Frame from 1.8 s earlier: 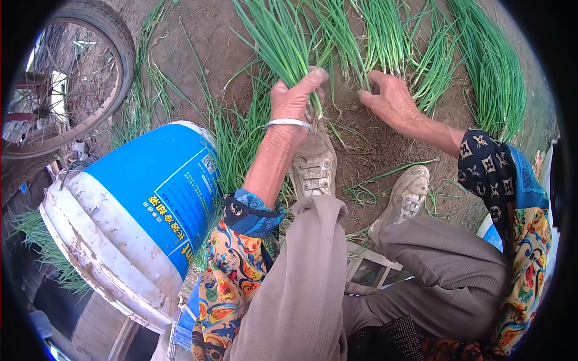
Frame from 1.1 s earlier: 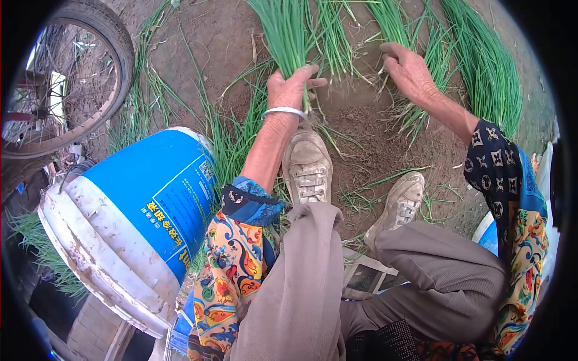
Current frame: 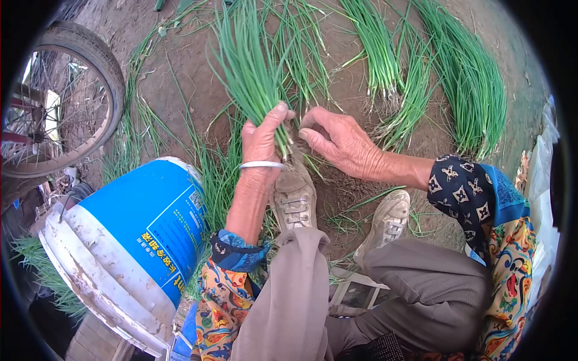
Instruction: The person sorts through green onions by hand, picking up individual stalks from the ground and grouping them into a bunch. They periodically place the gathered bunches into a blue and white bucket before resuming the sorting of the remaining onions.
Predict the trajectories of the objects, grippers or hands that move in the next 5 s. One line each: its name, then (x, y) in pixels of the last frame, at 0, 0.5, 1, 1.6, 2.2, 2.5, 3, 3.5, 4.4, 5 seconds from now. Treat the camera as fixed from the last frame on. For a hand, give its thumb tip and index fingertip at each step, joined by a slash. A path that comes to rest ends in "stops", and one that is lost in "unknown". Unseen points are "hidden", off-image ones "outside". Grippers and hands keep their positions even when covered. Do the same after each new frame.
thick bunch of green onions: (256, 86) (237, 101) (235, 93) (266, 92) (261, 99) (244, 100) (247, 102) (294, 98) (283, 97) (275, 100)
left hand: (281, 105)/(279, 104) (274, 106)/(278, 104) (278, 104)/(279, 103) (306, 110)/(306, 111) (297, 110)/(299, 112) (279, 109)/(281, 107) (284, 110)/(285, 109) (333, 113)/(327, 111) (320, 116)/(315, 114) (306, 111)/(306, 107)
right hand: (311, 134)/(315, 127) (345, 59)/(349, 54) (327, 87)/(331, 86) (396, 92)/(397, 88) (388, 73)/(387, 80) (372, 102)/(377, 98) (391, 92)/(393, 89) (348, 131)/(354, 128) (345, 95)/(346, 104) (387, 92)/(390, 95)

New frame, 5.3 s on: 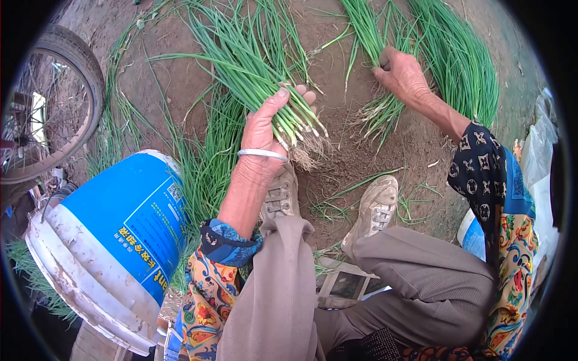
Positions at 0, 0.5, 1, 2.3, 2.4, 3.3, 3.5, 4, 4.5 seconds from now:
thick bunch of green onions: (251, 81) (258, 82) (270, 84) (259, 83) (259, 83) (246, 79) (260, 75) (245, 81) (248, 81)
left hand: (283, 91)/(289, 84) (285, 92)/(293, 88) (310, 102)/(307, 96) (296, 107)/(291, 99) (295, 106)/(290, 97) (286, 94)/(280, 85) (300, 93)/(295, 84) (283, 92)/(278, 86) (288, 94)/(281, 87)
right hand: (379, 68)/(386, 65) (377, 72)/(383, 71) (341, 118)/(346, 114) (351, 77)/(358, 72) (346, 79)/(354, 74) (380, 65)/(386, 58) (379, 67)/(381, 66) (381, 74)/(384, 72) (376, 69)/(377, 74)

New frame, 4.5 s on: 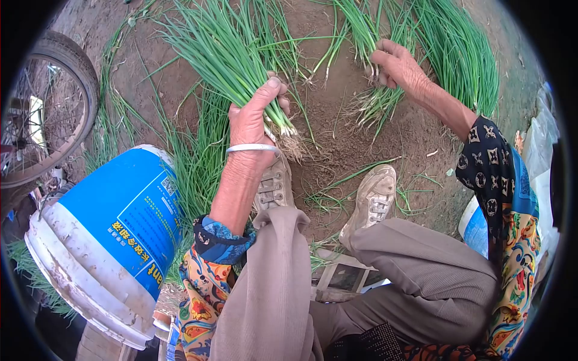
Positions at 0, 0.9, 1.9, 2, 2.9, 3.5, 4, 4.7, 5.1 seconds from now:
thick bunch of green onions: (235, 70) (254, 76) (268, 80) (271, 79) (177, 80) (216, 76) (203, 107) hidden hidden
bundle of thin green onions: (387, 93) (405, 78) (405, 92) (405, 92) (419, 72) (441, 118) hidden hidden hidden
left hand: (275, 82)/(269, 75) (296, 100)/(295, 97) (304, 102)/(305, 96) (308, 102)/(309, 97) (214, 77)/(221, 70) (242, 83)/(249, 75) (244, 126)/(248, 117) unknown
right hand: (369, 55)/(371, 60) (392, 118)/(394, 110) (320, 130)/(323, 126) (317, 121)/(319, 123) (415, 107)/(419, 99) (394, 72)/(400, 70) (442, 142)/(428, 146) unknown

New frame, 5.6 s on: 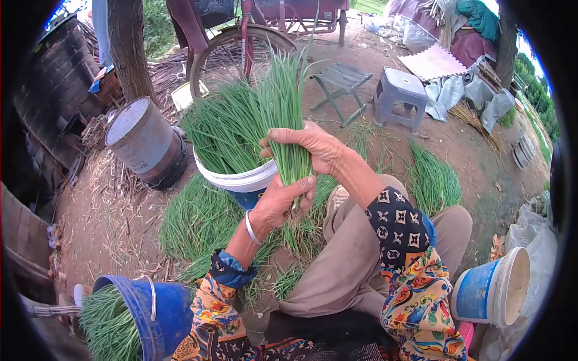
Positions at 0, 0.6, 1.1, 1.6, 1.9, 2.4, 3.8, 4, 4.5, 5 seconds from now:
thick bunch of green onions: (286, 122) (285, 136) (273, 132) (227, 129) (231, 135) (229, 136) hidden hidden hidden hidden
left hand: (313, 179)/(313, 179) (232, 175)/(259, 180) (300, 186)/(295, 178) (252, 139)/(253, 141) (262, 159)/(261, 163) (256, 173)/(249, 175) (228, 91)/(223, 91) (244, 58)/(242, 57) (352, 188)/(355, 186) (387, 179)/(396, 174)
right hand: (274, 132)/(270, 134) (272, 143)/(274, 143) (261, 151)/(261, 139) (417, 100)/(402, 93) (460, 128)/(448, 122) (467, 148)/(458, 142) (486, 164)/(481, 160) (488, 196)/(485, 194) (437, 238)/(436, 239) (419, 218)/(432, 217)

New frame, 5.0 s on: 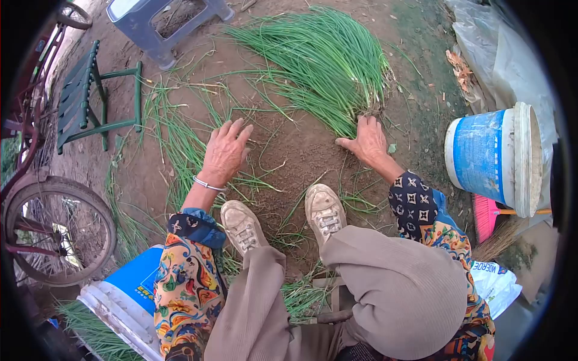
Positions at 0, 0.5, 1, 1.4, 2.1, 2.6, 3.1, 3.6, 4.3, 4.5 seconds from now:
small bunch of green onions: (330, 106) (257, 112) (235, 124) (250, 92) (282, 100) (210, 167) (207, 176) (205, 181) (231, 177) (240, 162)
handful of thin onion scraps: (183, 144) (168, 211) (175, 209) stops
handful of loose green stalks: hidden (233, 158) (229, 190) (219, 165) (181, 185) hidden hidden hidden hidden hidden
loose sheaf of green onions: hidden hidden hidden hidden hidden (296, 73) (309, 72) (283, 110) (267, 126) (258, 131)
left hand: (245, 148)/(250, 126) (182, 215)/(174, 206) (235, 198)/(218, 184) (204, 170)/(201, 154) (202, 209)/(196, 206) (236, 158)/(253, 157) (232, 172)/(245, 173) (231, 177)/(243, 179) (258, 180)/(271, 182) (267, 167)/(278, 169)
right hand: (343, 142)/(362, 120) (266, 179)/(268, 164) (231, 160)/(248, 156) (244, 110)/(246, 112) (292, 131)/(291, 128) (256, 162)/(256, 146) (329, 93)/(343, 81) (327, 96)/(354, 84) (300, 152)/(306, 110) (287, 162)/(296, 134)

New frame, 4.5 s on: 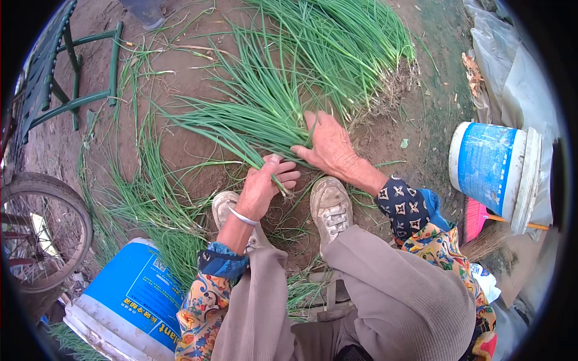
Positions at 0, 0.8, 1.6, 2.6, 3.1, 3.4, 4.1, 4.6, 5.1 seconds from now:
small bunch of green onions: (239, 147) (170, 168) (194, 167) (193, 172) (190, 167) (210, 143) (210, 154) (195, 164) (195, 172)
loose sheaf of green onions: (262, 108) (239, 88) stops
left hand: (274, 156)/(285, 157) (187, 155)/(206, 152) (219, 164)/(227, 151) (210, 171)/(222, 167) (214, 168)/(218, 162) (235, 146)/(238, 141) (231, 164)/(239, 166) (211, 166)/(222, 163) (211, 175)/(218, 170)
right hand: (298, 150)/(310, 117) (293, 107)/(298, 103) (282, 105)/(288, 102) (271, 100)/(277, 100) (281, 89)/(278, 96) (268, 128)/(260, 143) (271, 158)/(271, 152) (259, 150)/(264, 151) (266, 213)/(266, 204)

